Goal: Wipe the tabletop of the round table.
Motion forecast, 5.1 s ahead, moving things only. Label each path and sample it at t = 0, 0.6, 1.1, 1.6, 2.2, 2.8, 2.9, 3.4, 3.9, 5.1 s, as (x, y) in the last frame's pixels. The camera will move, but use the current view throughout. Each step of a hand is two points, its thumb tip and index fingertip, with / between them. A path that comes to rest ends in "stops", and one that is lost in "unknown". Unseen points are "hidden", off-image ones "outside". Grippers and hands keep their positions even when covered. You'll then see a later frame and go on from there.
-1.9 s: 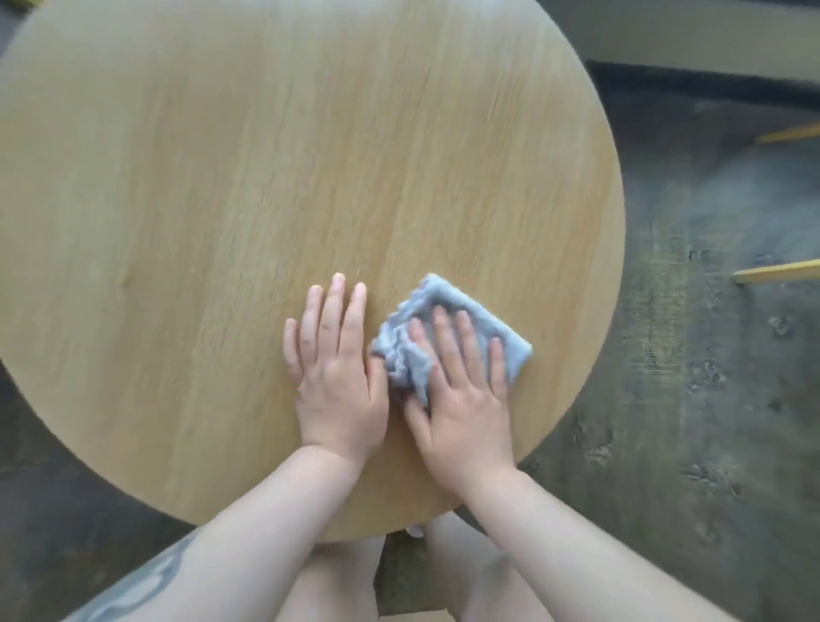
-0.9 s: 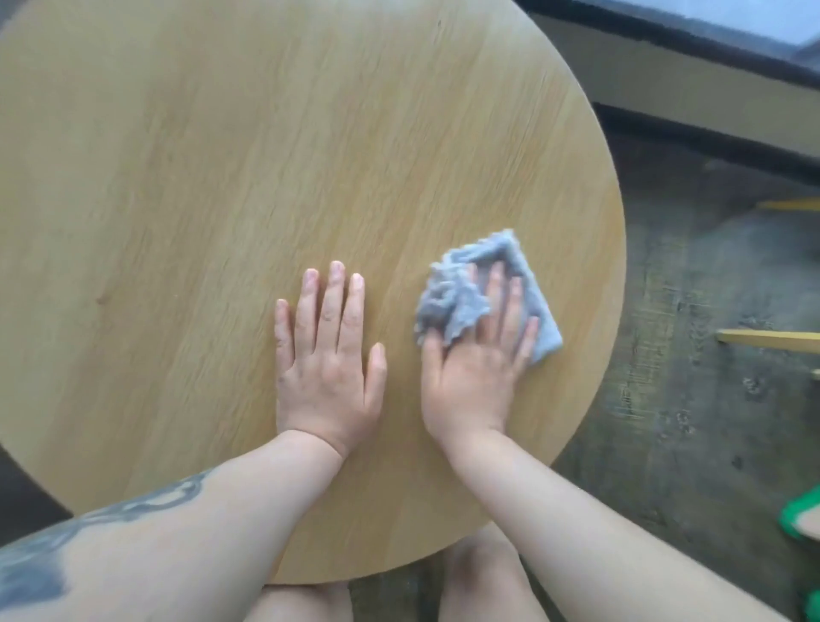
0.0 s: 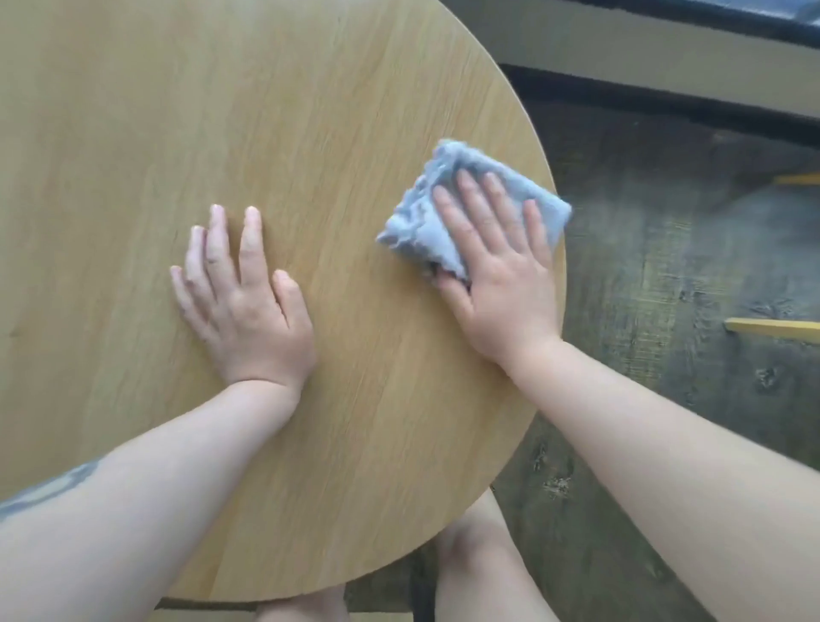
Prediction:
light blue cloth: (471, 212) (344, 242) (433, 52) (294, 135) (424, 112) (407, 253) (530, 254) (372, 263) (330, 61) (127, 175)
left hand: (277, 276)/(243, 213) (278, 275)/(245, 216) (275, 273)/(244, 216) (277, 276)/(248, 227) (273, 275)/(240, 217) (271, 275)/(242, 214) (270, 278)/(243, 214) (277, 279)/(243, 217) (269, 278)/(206, 224) (110, 297)/(45, 238)
right hand: (440, 264)/(451, 191) (353, 301)/(303, 236) (390, 117)/(397, 32) (286, 207)/(250, 129) (388, 174)/(399, 90) (389, 308)/(377, 236) (472, 282)/(518, 222) (347, 326)/(321, 254) (313, 131)/(295, 48) (124, 250)/(90, 170)

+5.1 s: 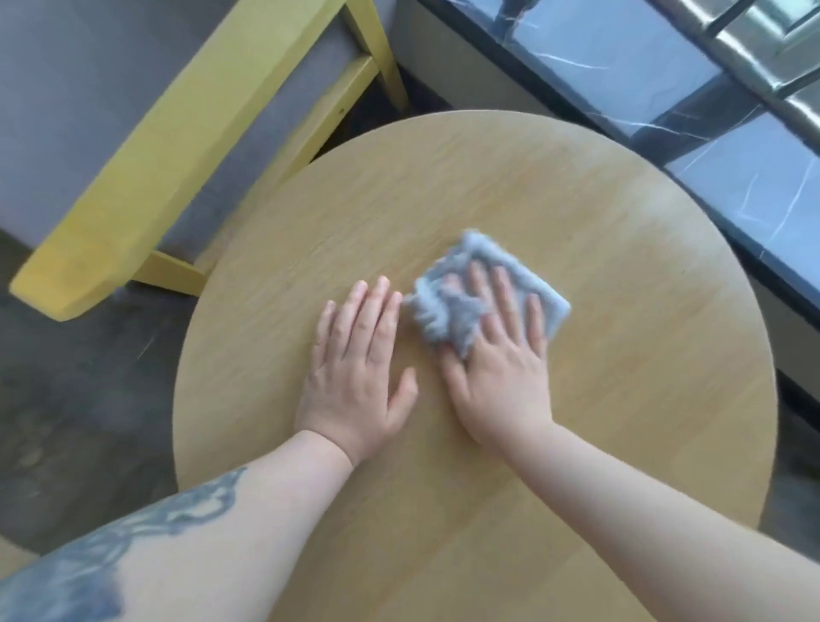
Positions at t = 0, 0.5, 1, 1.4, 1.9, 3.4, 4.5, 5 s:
light blue cloth: (488, 294) (492, 154) (415, 195) (345, 195) (616, 187) (658, 481) (473, 610) outside
left hand: (405, 365)/(383, 293) (395, 354)/(358, 285) (397, 354)/(358, 285) (393, 353)/(357, 290) (393, 351)/(353, 284) (578, 439)/(584, 378) outside/(415, 560) (397, 618)/(410, 558)
right hand: (444, 339)/(457, 271) (460, 187)/(472, 125) (389, 236)/(385, 169) (335, 239)/(306, 173) (571, 188)/(615, 145) (613, 512)/(640, 454) outside/(442, 594) outside

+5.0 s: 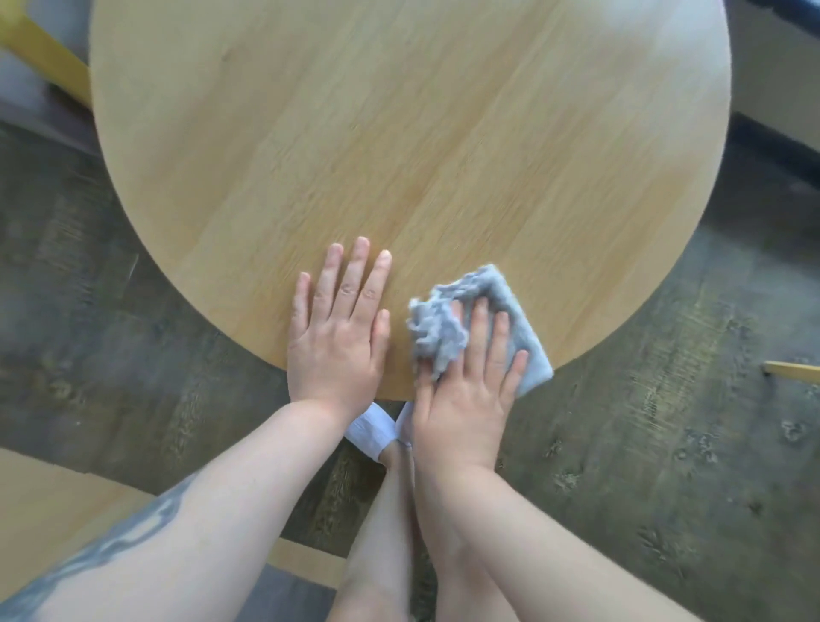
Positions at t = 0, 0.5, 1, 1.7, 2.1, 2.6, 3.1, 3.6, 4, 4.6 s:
light blue cloth: (477, 333) (424, 317) (476, 303) (388, 291) (299, 238) (195, 92) outside (161, 38) (109, 37) outside
left hand: (378, 311)/(377, 255) (355, 298)/(370, 246) (341, 303)/(365, 244) (158, 128)/(152, 59) (154, 129)/(144, 67) (116, 42)/outside outside (81, 73)/(99, 68) (146, 143)/(105, 104) (147, 132)/(132, 79)
right hand: (428, 355)/(462, 299) (421, 368)/(388, 298) (431, 314)/(478, 275) (339, 282)/(393, 256) (242, 249)/(286, 199) (189, 144)/(153, 74) outside (136, 79)/(133, 1) (72, 67)/(76, 13) outside

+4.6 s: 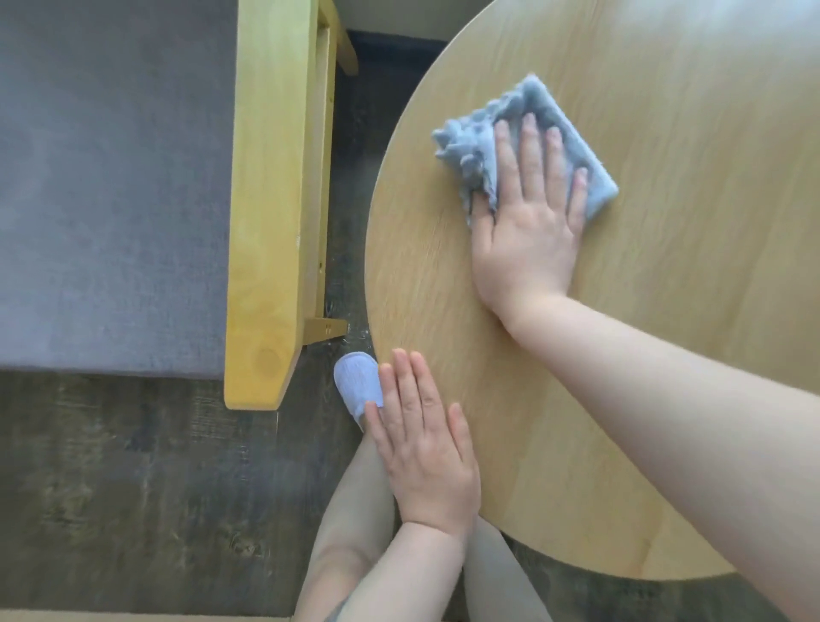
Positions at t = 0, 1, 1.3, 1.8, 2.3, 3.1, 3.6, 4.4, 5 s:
light blue cloth: (523, 154) (712, 165) (640, 227) (650, 386) (688, 411) (753, 354) (576, 280) (670, 158) (608, 146)
left hand: (447, 404)/(410, 354) (460, 277)/(450, 209) (462, 274)/(455, 201) (520, 281)/(496, 214) (625, 364)/(633, 301) (540, 279)/(531, 208) (499, 243)/(493, 174) (509, 200)/(513, 130) (524, 174)/(524, 101)
right hand: (478, 201)/(502, 130) (656, 170)/(714, 132) (585, 255)/(626, 195) (587, 400)/(630, 349) (640, 440)/(672, 382) (696, 358)/(742, 319) (522, 315)/(533, 253) (618, 198)/(630, 139) (583, 190)/(564, 131)

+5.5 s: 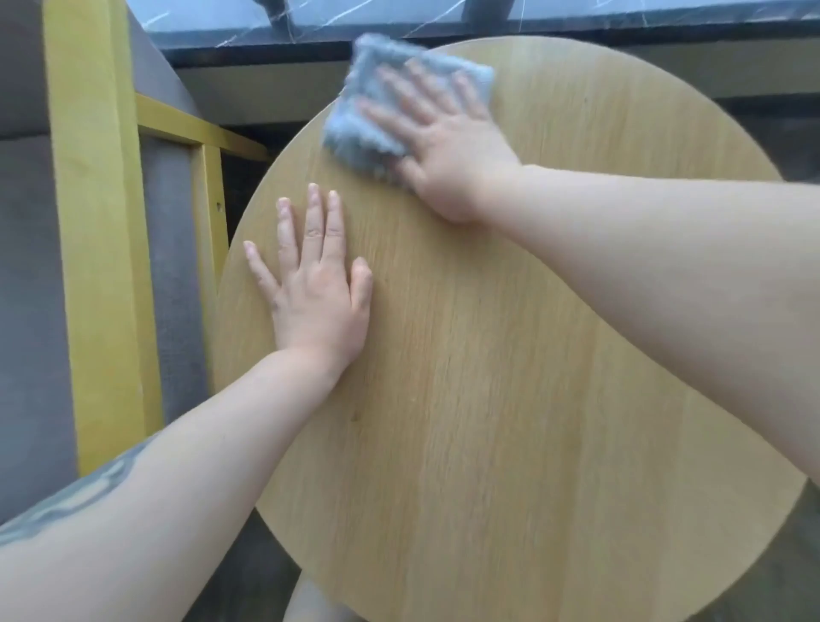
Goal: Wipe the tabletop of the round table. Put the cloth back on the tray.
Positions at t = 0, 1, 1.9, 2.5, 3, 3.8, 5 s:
light blue cloth: (404, 105) (622, 280) (358, 322) (423, 423) (673, 457) hidden hidden
left hand: (354, 257)/(330, 191) (563, 297)/(555, 230) (328, 414)/(279, 360) (334, 489)/(310, 422) (517, 483)/(515, 417) outside unknown
right hand: (392, 148)/(367, 88) (581, 324)/(574, 264) (350, 374)/(315, 322) (401, 470)/(394, 411) (633, 470)/(652, 423) unknown

